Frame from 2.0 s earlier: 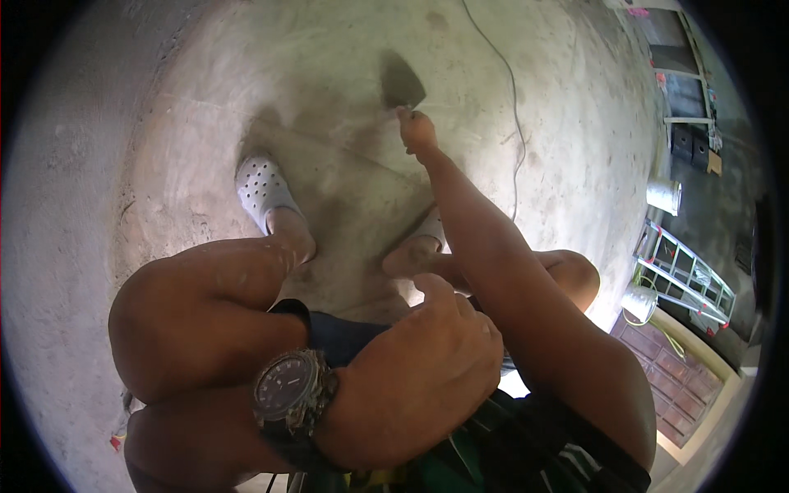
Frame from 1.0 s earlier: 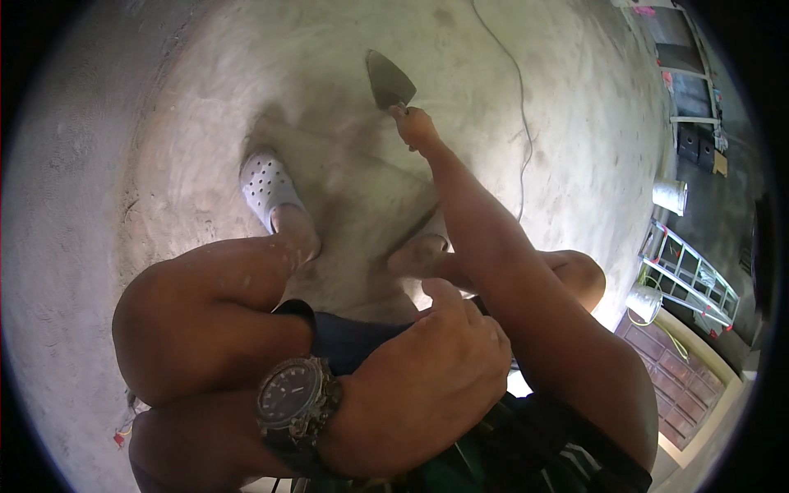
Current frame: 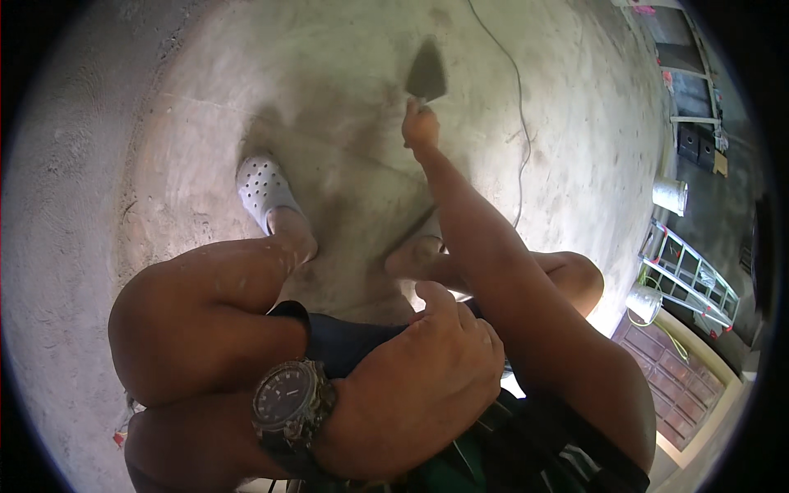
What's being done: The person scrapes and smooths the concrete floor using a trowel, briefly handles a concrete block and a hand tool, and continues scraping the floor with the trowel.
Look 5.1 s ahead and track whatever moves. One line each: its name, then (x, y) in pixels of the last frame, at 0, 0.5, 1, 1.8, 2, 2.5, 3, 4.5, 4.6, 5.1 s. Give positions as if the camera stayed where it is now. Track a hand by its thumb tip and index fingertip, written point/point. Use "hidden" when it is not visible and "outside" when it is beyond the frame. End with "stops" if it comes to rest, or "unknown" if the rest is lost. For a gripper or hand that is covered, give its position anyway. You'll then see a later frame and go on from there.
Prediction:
pointed metal trowel: (425, 76) (418, 83) (409, 144) (393, 158) (391, 155) (402, 151) (408, 113) (427, 88) (370, 97) (388, 94)
left hand: (460, 362)/(448, 343) (457, 363)/(444, 342) (464, 376)/(453, 355) (452, 382)/(447, 355) (441, 374)/(436, 356) (438, 365)/(435, 354) (447, 373)/(438, 343) (455, 364)/(465, 317) (447, 367)/(455, 320) (440, 360)/(455, 318)
right hand: (396, 106)/(404, 121) (412, 104)/(407, 125) (419, 169)/(426, 170) (410, 171)/(412, 165) (410, 172)/(414, 166) (409, 170)/(420, 185) (406, 131)/(411, 145) (400, 112)/(409, 121) (384, 117)/(396, 123) (382, 127)/(394, 132)

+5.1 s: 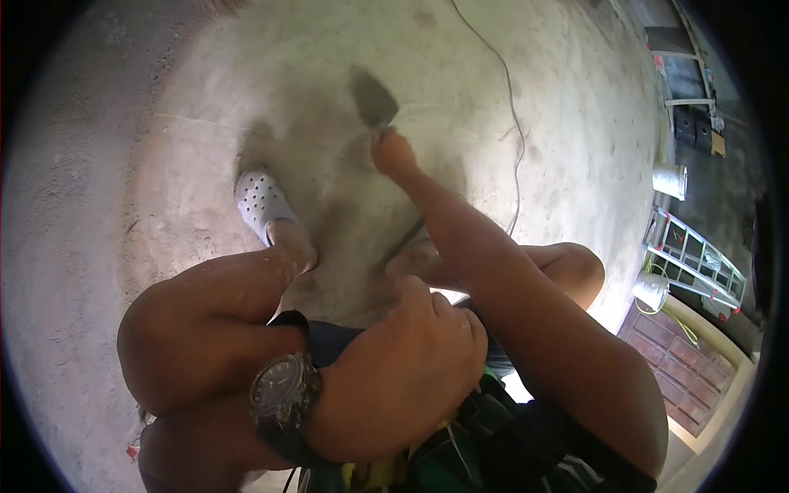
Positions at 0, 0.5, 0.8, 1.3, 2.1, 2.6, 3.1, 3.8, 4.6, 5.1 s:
pointed metal trowel: (375, 102) (395, 159) (403, 164) (433, 146) (401, 145) (342, 162) (454, 140) (469, 146) (451, 140) (399, 139)
left hand: (431, 359)/(444, 317) (539, 410)/(588, 384) (542, 435)/(585, 413) (476, 384)/(497, 358) (467, 378)/(483, 358) (512, 418)/(536, 411) (493, 427)/(508, 422) (496, 414)/(503, 405) (492, 419)/(489, 409) (510, 424)/(512, 411)
right hand: (371, 135)/(384, 140) (398, 186)/(407, 192) (410, 185)/(413, 201) (418, 173)/(425, 175) (416, 172)/(413, 169) (343, 195)/(347, 196) (432, 169)/(434, 171) (445, 176)/(449, 173) (434, 164)/(436, 171) (397, 163)/(408, 164)

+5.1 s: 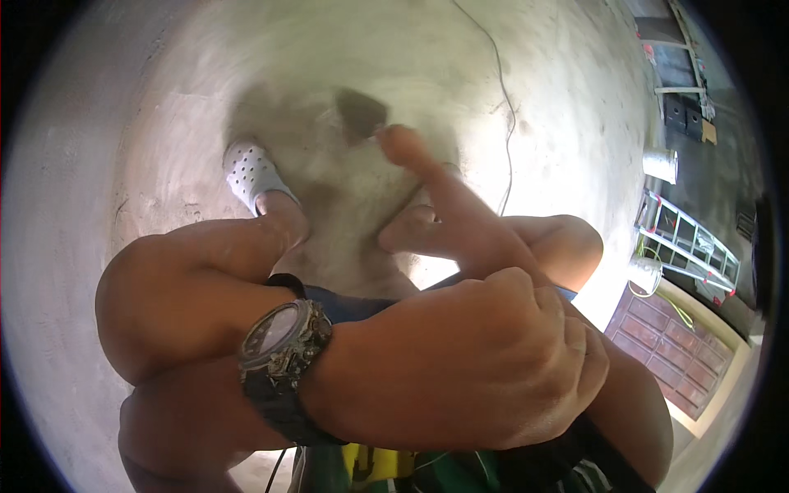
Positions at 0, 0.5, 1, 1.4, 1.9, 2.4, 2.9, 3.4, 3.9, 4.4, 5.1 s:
pointed metal trowel: (362, 116) (297, 131) (309, 132) (341, 111) (320, 104) (289, 128) (294, 131) (287, 145) (330, 93) (283, 137) (292, 120)
left hand: (517, 360)/(516, 341) (512, 348)/(512, 322) (501, 351)/(497, 331) (493, 353)/(501, 323) (493, 368)/(504, 336) (489, 359)/(486, 339) (487, 362)/(482, 341) (514, 348)/(498, 327) (490, 351)/(492, 318) (471, 349)/(483, 321) (486, 348)/(467, 331)
right hand: (362, 138)/(374, 140) (303, 161)/(311, 159) (333, 143)/(347, 146) (337, 136)/(341, 151) (326, 132)/(337, 138) (310, 142)/(318, 143) (313, 144)/(327, 147) (308, 160)/(324, 159) (327, 130)/(344, 128) (315, 143)/(331, 140) (302, 141)/(316, 142)

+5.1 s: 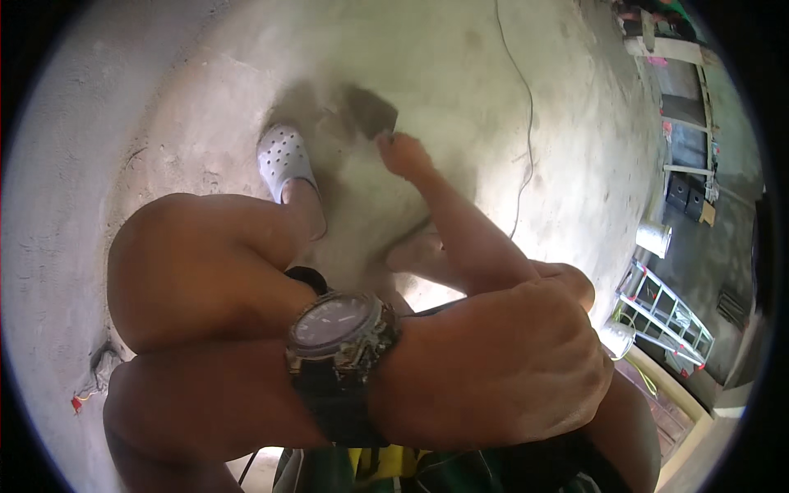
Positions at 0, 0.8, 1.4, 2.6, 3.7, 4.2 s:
pointed metal trowel: (372, 115) (408, 130) (387, 163) (402, 152) (379, 134) (354, 134)
left hand: (550, 366)/(546, 348) (520, 359)/(505, 355) (487, 368)/(512, 352) (486, 369)/(513, 355) (507, 366)/(514, 346) (510, 367)/(514, 346)
right hand: (375, 138)/(385, 145) (411, 164)/(417, 170) (377, 194)/(378, 202) (395, 175)/(395, 195) (386, 156)/(385, 176) (370, 156)/(376, 177)

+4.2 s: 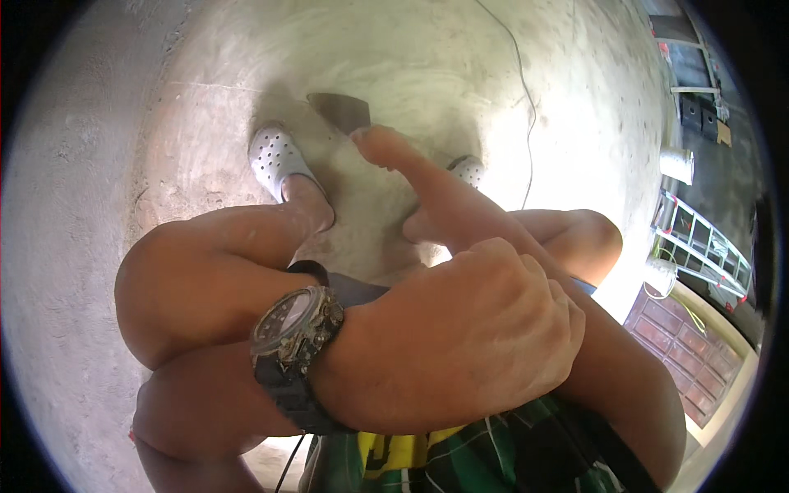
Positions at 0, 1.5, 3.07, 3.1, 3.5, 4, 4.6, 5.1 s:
pointed metal trowel: (343, 113) (344, 152) (481, 90) (469, 87) (339, 111) (413, 95) (472, 78) (300, 109)
left hand: (523, 334)/(525, 309) (491, 312)/(516, 276) (491, 302)/(516, 269) (494, 308)/(520, 275) (494, 310)/(523, 269) (500, 311)/(529, 277) (499, 302)/(527, 263) (502, 300)/(533, 269)
right hand: (364, 131)/(377, 150) (357, 174)/(366, 179) (484, 113)/(482, 113) (476, 115)/(474, 116) (360, 130)/(360, 127) (422, 126)/(424, 126) (479, 95)/(478, 98) (330, 127)/(330, 124)

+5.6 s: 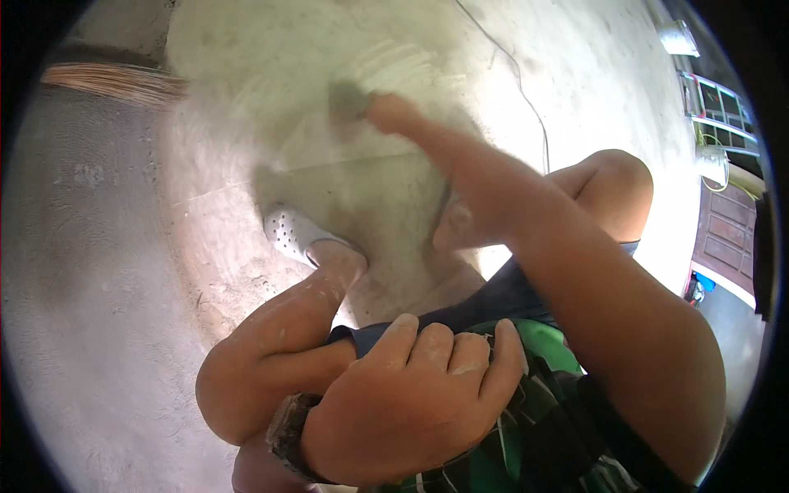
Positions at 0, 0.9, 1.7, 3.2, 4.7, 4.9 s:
pointed metal trowel: (350, 102) (286, 173) (262, 199) (281, 164) (406, 118) (436, 81)
left hand: (452, 366)/(485, 330) (438, 367)/(469, 328) (436, 366)/(460, 325) (436, 356)/(466, 313) (505, 343)/(509, 327) (492, 357)/(494, 342)
right hand: (361, 123)/(364, 120) (317, 179)/(318, 175) (291, 199)/(294, 195) (299, 165)/(310, 158) (419, 134)/(429, 144) (432, 102)/(433, 100)

